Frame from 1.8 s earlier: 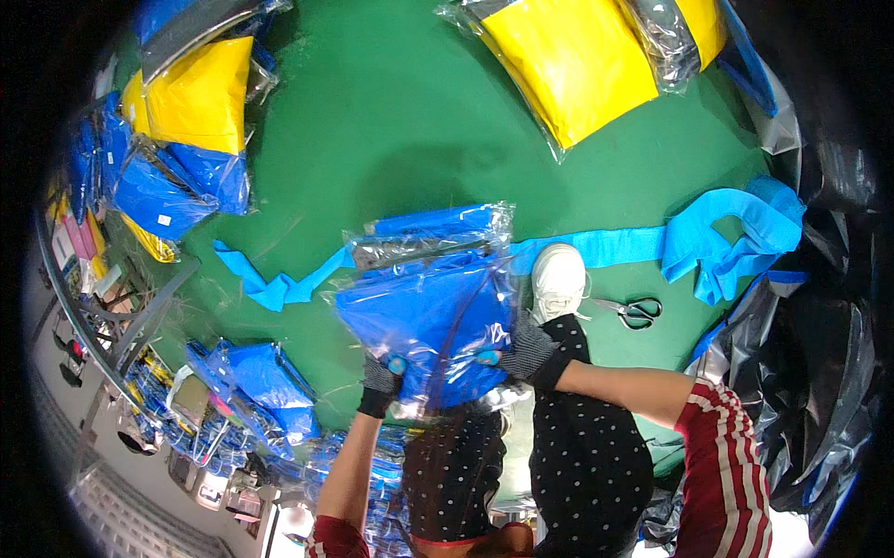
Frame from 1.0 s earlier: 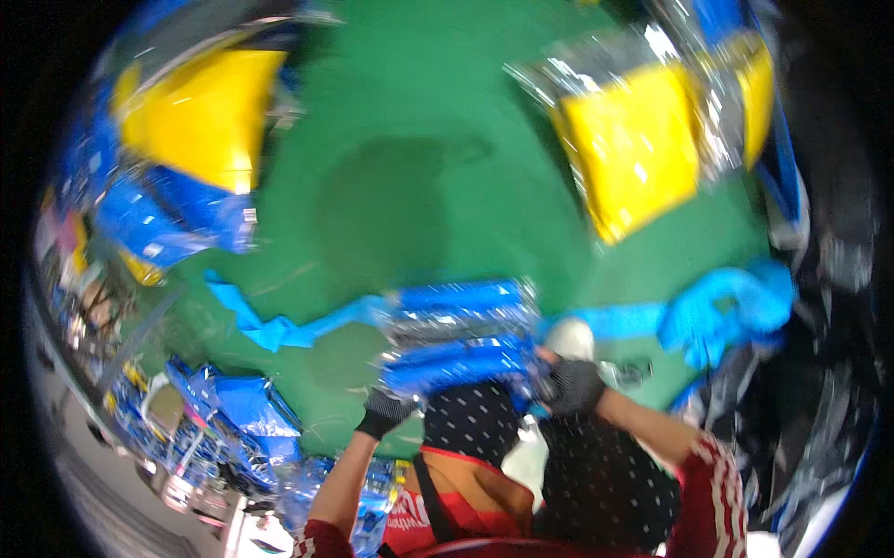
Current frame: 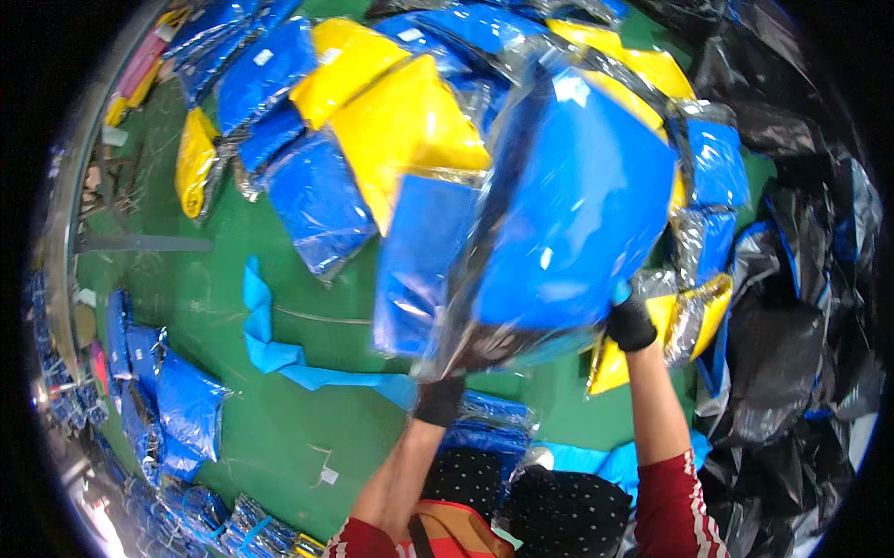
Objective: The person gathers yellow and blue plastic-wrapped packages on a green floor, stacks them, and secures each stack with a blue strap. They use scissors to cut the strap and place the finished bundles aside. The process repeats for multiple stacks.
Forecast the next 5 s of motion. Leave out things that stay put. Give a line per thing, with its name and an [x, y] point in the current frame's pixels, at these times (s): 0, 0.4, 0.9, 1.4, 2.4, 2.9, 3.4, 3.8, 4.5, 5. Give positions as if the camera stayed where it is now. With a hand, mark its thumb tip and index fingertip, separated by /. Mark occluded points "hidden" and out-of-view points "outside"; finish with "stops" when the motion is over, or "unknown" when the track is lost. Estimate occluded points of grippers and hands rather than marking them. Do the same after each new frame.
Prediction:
stack of blue wrapped packages: [486, 425] [486, 425] [486, 425] [486, 425] [451, 431] [480, 429] [477, 419] [472, 430] stops
blue wrapped package: [423, 265] [478, 266] [555, 270] hidden hidden hidden hidden hidden hidden hidden
blue and gray wrapped package: [559, 209] [532, 313] [555, 312] [408, 487] [438, 468] [484, 462] [483, 439] [483, 446] stops
blue wrapped package with label: [319, 202] [319, 202] [319, 202] [319, 202] [319, 202] [319, 202] [319, 202] [318, 200] [286, 297] [597, 280]
blue and gray wrapped package: [478, 100] [478, 100] [478, 100] [478, 100] [478, 100] [478, 100] [478, 100] [496, 116] [518, 236] [492, 226]
left hand: [454, 357]/[451, 336] [439, 370]/[438, 354] [487, 270]/[478, 266] [296, 474]/[297, 447] [397, 475]/[395, 463] [425, 433]/[398, 401] [424, 405]/[404, 388] [305, 238]/[303, 245] [266, 400]/[252, 377] [490, 288]/[482, 259]
right hand: [607, 274]/[589, 244] [550, 341]/[561, 306] [566, 300]/[557, 280] [539, 505]/[545, 431] [474, 490]/[488, 469] [515, 445]/[538, 435] [541, 406]/[554, 406] [526, 131]/[521, 139] [564, 309]/[543, 333] [667, 306]/[648, 279]

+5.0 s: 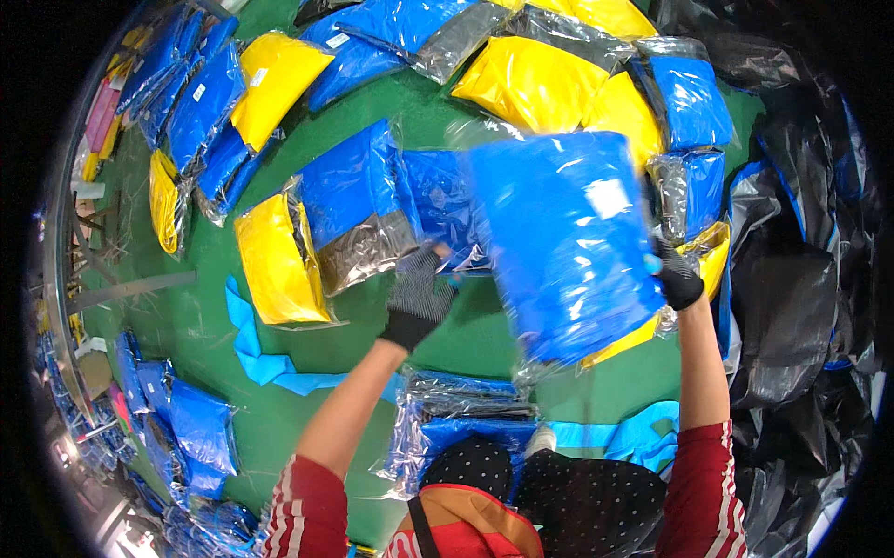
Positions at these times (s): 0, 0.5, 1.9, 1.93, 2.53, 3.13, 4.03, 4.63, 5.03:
stack of blue wrapped packages: [468, 416] [468, 416] [468, 416] [468, 416] [468, 416] [480, 439] [477, 405] [455, 407] [457, 428]
blue wrapped package with label: [566, 247] [592, 244] [615, 481] [605, 506] [453, 498] [525, 482] [496, 426] [454, 425] [456, 435]
blue and gray wrapped package: [447, 206] [457, 269] hidden hidden hidden hidden hidden hidden hidden
left hand: [450, 272]/[437, 244] [478, 227]/[450, 194] [389, 413]/[412, 374] [375, 457]/[395, 415] [380, 478]/[356, 455] [485, 494]/[478, 434] [467, 436]/[465, 384] [389, 416]/[377, 404] [324, 368]/[340, 375]
right hand: [650, 268]/[628, 238] [633, 289]/[617, 265] [601, 439]/[590, 343] [584, 482]/[586, 383] [474, 516]/[520, 468] [470, 502]/[514, 463] [475, 441]/[517, 429] [529, 401]/[535, 392] [567, 428]/[548, 437]

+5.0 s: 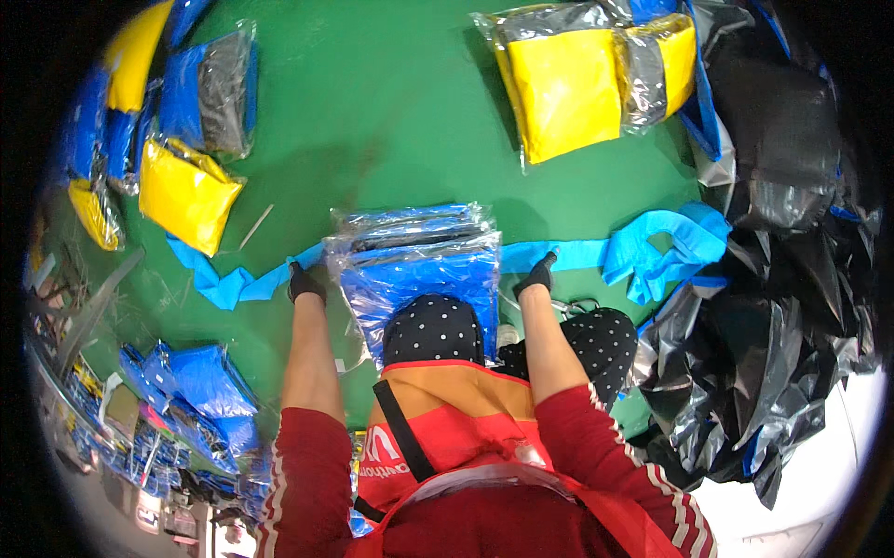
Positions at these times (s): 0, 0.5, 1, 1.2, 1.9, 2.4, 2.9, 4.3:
light blue fabric strap: [566, 255] [552, 247] [552, 265] [459, 295] [487, 267] [479, 322] [494, 286] [466, 204]
left hand: [286, 264]/[307, 264] [320, 331]/[326, 323] [286, 407]/[298, 388] [510, 464]/[526, 437] [459, 477]/[463, 467] [391, 430]/[371, 410] [419, 462]/[407, 447] [392, 353]/[380, 343]
right hand: [552, 251]/[536, 265] [510, 281]/[523, 267] [536, 290]/[534, 271] [482, 385]/[466, 329] [533, 201]/[518, 187] [672, 357]/[671, 344] [551, 275]/[519, 250] [452, 135]/[467, 126]

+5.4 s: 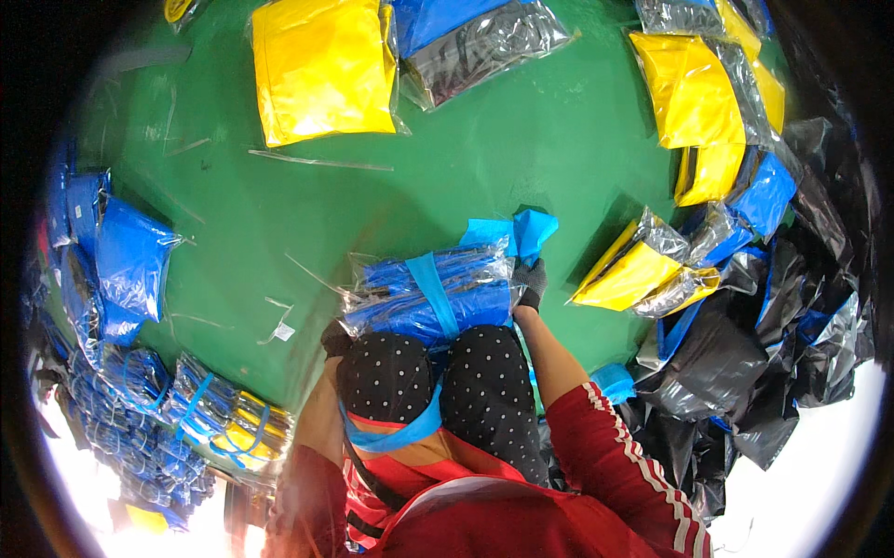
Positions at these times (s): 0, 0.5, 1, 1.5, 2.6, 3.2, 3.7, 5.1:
stack of blue wrapped packages: [430, 296] [432, 294] [436, 302] [451, 302] [436, 313] stops
light blue fabric strap: [436, 296] [453, 289] [447, 298] [463, 310] [438, 312] [437, 310] [450, 319] [447, 323]
left hand: [360, 324]/[348, 313] [356, 299]/[346, 285] [340, 299]/[339, 272] [332, 304]/[342, 283] [341, 409]/[340, 396] [315, 399]/[317, 385] [347, 380]/[335, 354] [448, 278]/[434, 272]
right hand: [520, 254]/[528, 260] [523, 236]/[527, 236] [541, 294]/[532, 271] [564, 332]/[556, 289] [491, 372]/[499, 354] [517, 349]/[504, 350] [435, 399]/[430, 389] [451, 291]/[458, 262]

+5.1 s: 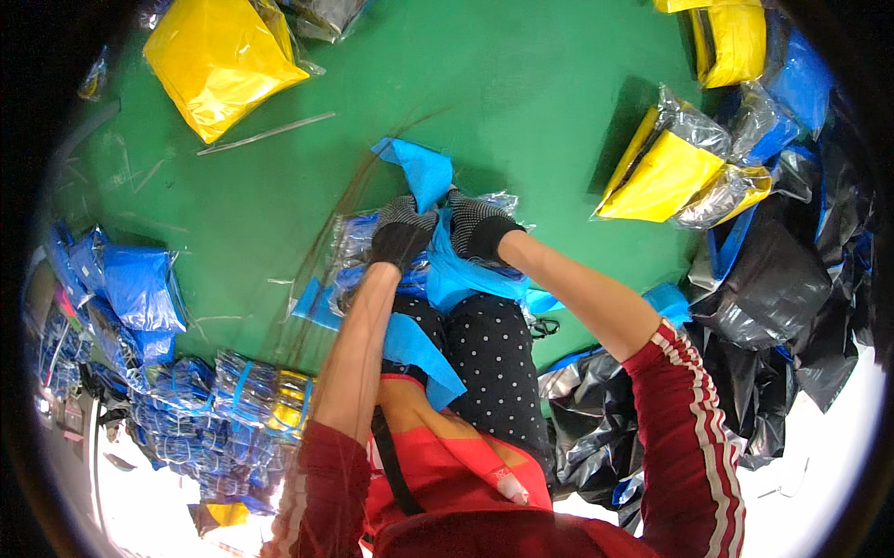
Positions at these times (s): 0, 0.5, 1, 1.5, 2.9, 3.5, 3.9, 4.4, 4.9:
stack of blue wrapped packages: [423, 258] [423, 258] [423, 258] [441, 255] [438, 243] [409, 237] stops
light blue fabric strap: [450, 265] [454, 251] [453, 275] [463, 286] [464, 358] [422, 314] [421, 338] [445, 354] [436, 366]
left hand: [439, 214]/[424, 210] [409, 310]/[405, 290] [364, 337]/[336, 312] [409, 286]/[395, 244] [389, 270]/[360, 247] [363, 239]/[375, 241] [337, 278]/[335, 269] [355, 311]/[357, 297] [362, 364]/[365, 358]
right hand: [445, 227]/[452, 193] [473, 224]/[464, 211] [453, 291]/[465, 273] [459, 296]/[457, 289] [451, 409]/[460, 408] [348, 352]/[362, 328] [341, 328]/[352, 308] [324, 305]/[353, 294] [341, 334]/[334, 288]

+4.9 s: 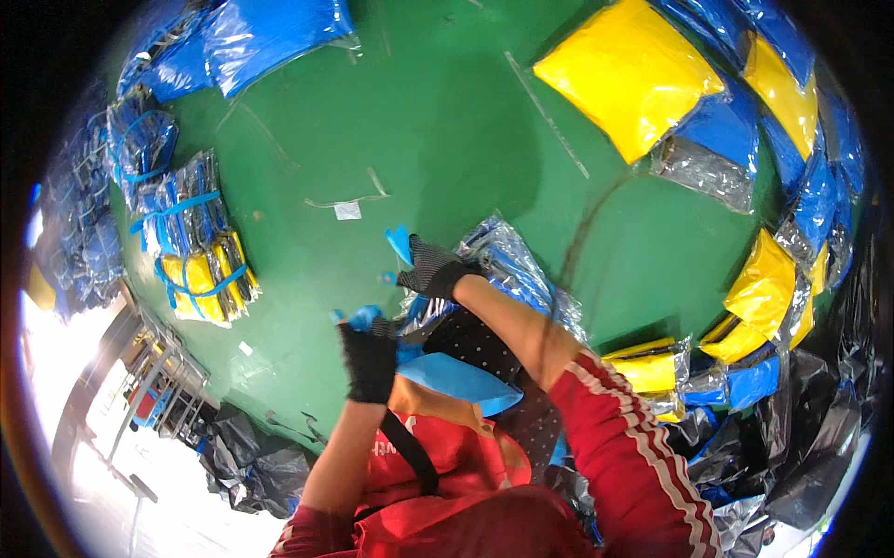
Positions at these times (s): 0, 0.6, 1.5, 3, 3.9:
light blue fabric strap: [447, 374] [448, 314] [461, 325] [450, 324] [452, 323]
left hand: [381, 320]/[383, 316] [344, 273]/[366, 271] [438, 255]/[447, 253] [416, 254]/[426, 248] [409, 234]/[416, 238]
right hand: [390, 280]/[408, 239] [418, 301]/[414, 272] [457, 335]/[459, 301] [393, 241]/[415, 241] [438, 285]/[442, 276]

